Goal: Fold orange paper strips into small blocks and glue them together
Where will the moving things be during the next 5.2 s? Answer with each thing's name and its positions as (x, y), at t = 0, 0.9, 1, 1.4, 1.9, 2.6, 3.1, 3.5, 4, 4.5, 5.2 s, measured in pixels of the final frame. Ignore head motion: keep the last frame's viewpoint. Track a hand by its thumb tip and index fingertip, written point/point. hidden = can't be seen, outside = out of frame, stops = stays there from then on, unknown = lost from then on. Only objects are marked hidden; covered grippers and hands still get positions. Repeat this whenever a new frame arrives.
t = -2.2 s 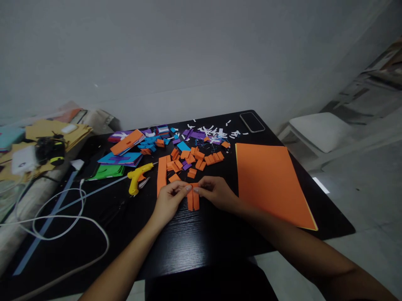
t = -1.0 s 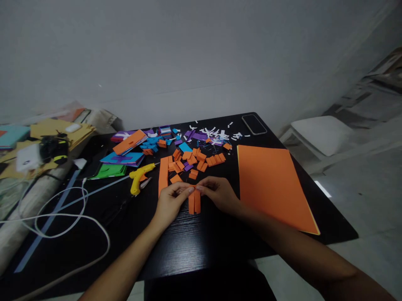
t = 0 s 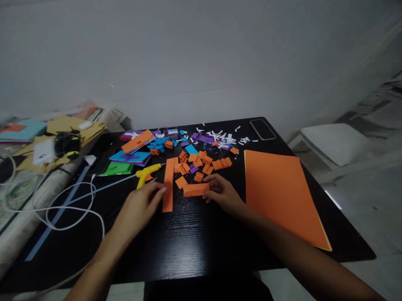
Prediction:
folded orange paper strip: (196, 190) (201, 178) (203, 177) (208, 169) (210, 166) (203, 173) (201, 180) (199, 181) (200, 179) stops
black-handled scissors: (134, 205) (134, 212) (139, 214) (167, 182) (181, 179) (185, 186) (188, 191) stops
left hand: (166, 189)/(168, 190) (118, 232)/(119, 223) (118, 233)/(124, 223) (169, 202)/(162, 196) (180, 191)/(172, 193) (178, 194)/(173, 191) (178, 196)/(176, 192) (180, 197)/(178, 194) (178, 197)/(176, 196) (182, 197)/(177, 198) (183, 198)/(176, 202)
right hand: (203, 193)/(204, 183) (205, 187)/(209, 183) (205, 186)/(210, 182) (212, 177)/(217, 169) (216, 170)/(216, 171) (210, 182)/(215, 181) (213, 186)/(214, 187) (213, 186)/(213, 186) (211, 187)/(215, 179) (210, 188)/(213, 185) (212, 186)/(213, 186)

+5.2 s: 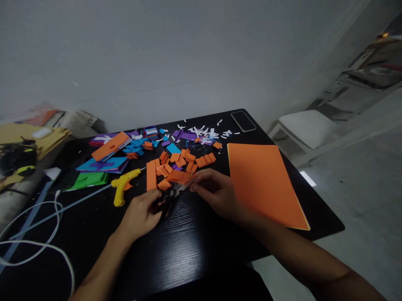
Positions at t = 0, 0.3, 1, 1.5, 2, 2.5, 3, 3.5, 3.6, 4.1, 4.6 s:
folded orange paper strip: (181, 178) (181, 178) (185, 181) (190, 182) (183, 190) (177, 198) stops
black-handled scissors: (171, 195) (171, 194) (170, 194) (162, 184) (163, 182) (151, 179) (161, 182) (159, 184) (159, 184) (154, 182) (148, 178)
left hand: (167, 203)/(159, 208) (164, 203)/(160, 208) (166, 204)/(159, 212) (171, 199)/(163, 208) (181, 203)/(176, 205) (180, 200)/(172, 196) (181, 201)/(171, 199) (182, 198)/(172, 196) (182, 199)/(172, 197) (181, 196)/(170, 195) (178, 195)/(168, 192)
right hand: (193, 186)/(195, 186) (194, 186)/(195, 185) (193, 185)/(195, 184) (190, 189)/(200, 177) (186, 192)/(191, 182) (187, 206)/(180, 210) (182, 198)/(184, 195) (182, 198)/(183, 192) (183, 196)/(184, 191) (181, 200)/(182, 193) (179, 206)/(181, 197)

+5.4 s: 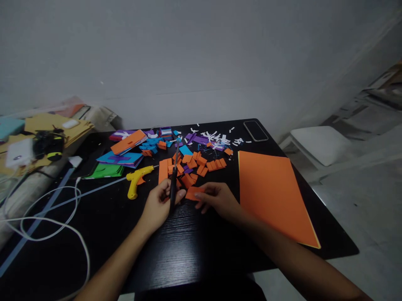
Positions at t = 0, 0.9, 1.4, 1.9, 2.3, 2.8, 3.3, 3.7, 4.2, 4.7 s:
folded orange paper strip: (195, 194) (204, 182) (199, 189) (192, 199) (193, 201) (194, 202) (193, 201) (192, 202) (192, 201) (188, 197)
black-handled scissors: (174, 176) (191, 197) stops
left hand: (185, 193)/(176, 195) (178, 205)/(179, 196) (182, 198)/(185, 192) (188, 197)/(189, 196) (190, 198)/(191, 196) (190, 199)/(190, 196) (189, 196)/(191, 197) (188, 195)/(188, 199) (189, 193)/(189, 196) (184, 191)/(184, 193)
right hand: (193, 195)/(194, 195) (202, 187)/(203, 182) (197, 194)/(201, 189) (193, 200)/(193, 188) (192, 198)/(192, 195) (193, 197)/(192, 196) (193, 197)/(193, 196) (193, 198)/(194, 199) (193, 197)/(194, 199) (195, 196)/(198, 197)

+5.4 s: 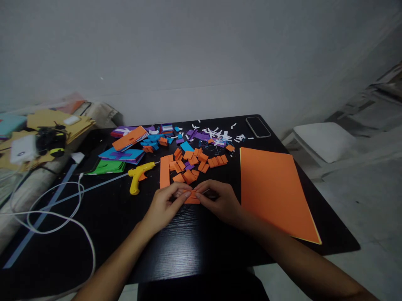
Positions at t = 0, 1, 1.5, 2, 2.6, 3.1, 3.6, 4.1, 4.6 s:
left hand: (189, 193)/(191, 191) (192, 194)/(192, 194) (193, 195)/(194, 196) (192, 195)/(193, 196) (196, 196)/(194, 195) (197, 196)/(196, 196) (197, 196)/(195, 199) (195, 194)/(192, 201) (192, 194)/(187, 206)

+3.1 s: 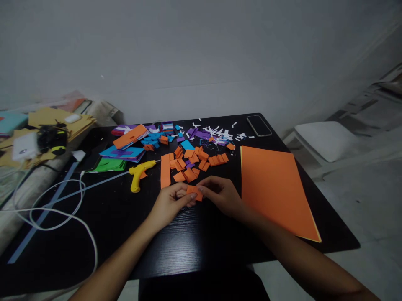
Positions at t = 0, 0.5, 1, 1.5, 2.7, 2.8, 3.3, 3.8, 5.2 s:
folded orange paper strip: (195, 193) (195, 192) (193, 195) (193, 199) (218, 161) (218, 161) (213, 167) (209, 169) (206, 175)
black-handled scissors: hidden hidden hidden hidden (190, 182) (185, 174) (187, 181) (190, 184) (189, 188)
left hand: (197, 194)/(196, 194) (197, 194)/(196, 197) (195, 192)/(192, 199) (193, 192)/(187, 204) (182, 197)/(179, 192) (179, 190)/(175, 186) (190, 199)/(178, 195) (186, 196)/(178, 197) (186, 197)/(179, 199)
right hand: (198, 189)/(196, 188) (198, 187)/(198, 190) (194, 194)/(197, 198) (195, 196)/(193, 189) (218, 163)/(219, 156) (224, 157)/(222, 154) (214, 167)/(216, 163) (211, 173)/(214, 168) (208, 179)/(214, 173)

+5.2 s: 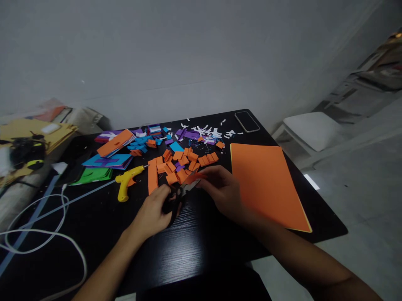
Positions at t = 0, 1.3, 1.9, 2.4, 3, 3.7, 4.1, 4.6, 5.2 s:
folded orange paper strip: (193, 177) (195, 175) (196, 176) (197, 178) (183, 195) (191, 178) (198, 167) stops
black-handled scissors: (180, 191) (178, 190) (178, 189) (170, 183) (162, 177) (171, 181) (181, 186) stops
right hand: (196, 182)/(201, 174) (198, 178)/(202, 173) (198, 177)/(202, 172) (196, 180)/(200, 175) (190, 199)/(186, 198) (195, 177)/(197, 175) (202, 169)/(205, 167) stops

